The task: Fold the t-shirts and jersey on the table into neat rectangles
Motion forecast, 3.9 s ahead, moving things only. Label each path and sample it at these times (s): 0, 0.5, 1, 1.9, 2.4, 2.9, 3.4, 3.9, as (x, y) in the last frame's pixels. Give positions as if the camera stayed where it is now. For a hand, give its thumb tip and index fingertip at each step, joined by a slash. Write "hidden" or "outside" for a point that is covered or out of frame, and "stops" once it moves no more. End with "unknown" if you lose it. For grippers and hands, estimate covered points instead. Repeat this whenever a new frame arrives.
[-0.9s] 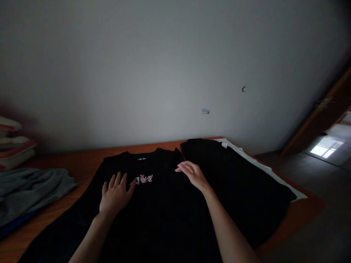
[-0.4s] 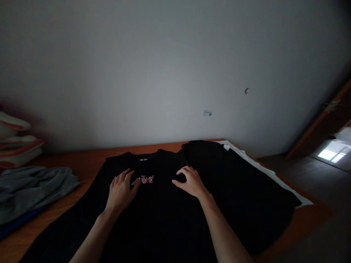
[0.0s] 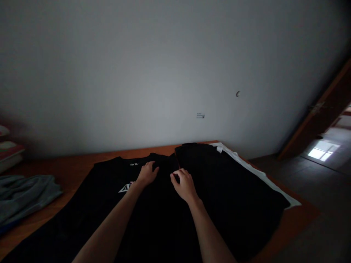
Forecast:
left hand: (158, 167)/(156, 163) (155, 161)/(152, 163) (153, 174)/(150, 172) (157, 179)/(155, 167) (154, 175)/(154, 169) (150, 177)/(152, 170) (150, 179)/(153, 172) (143, 178)/(149, 172)
right hand: (172, 175)/(172, 175) (174, 173)/(174, 172) (174, 174)/(174, 175) (164, 194)/(170, 184) (181, 182)/(177, 177) (176, 191)/(175, 183) (178, 192)/(175, 182) (177, 195)/(173, 193)

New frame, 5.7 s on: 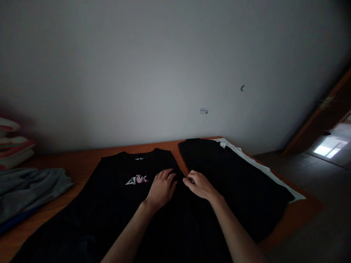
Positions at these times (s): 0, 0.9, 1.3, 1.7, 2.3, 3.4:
black t-shirt with pink and white logo: (141, 208) (136, 208) (136, 208) (135, 208) (136, 208) (134, 212)
left hand: (176, 183)/(177, 176) (161, 180)/(155, 171) (160, 180)/(156, 171) (161, 180)/(155, 171) (160, 180)/(156, 172) (103, 202)/(111, 192)
right hand: (185, 179)/(187, 186) (160, 163)/(166, 156) (158, 165)/(165, 156) (160, 161)/(165, 156) (165, 178)/(165, 170) (156, 184)/(157, 173)

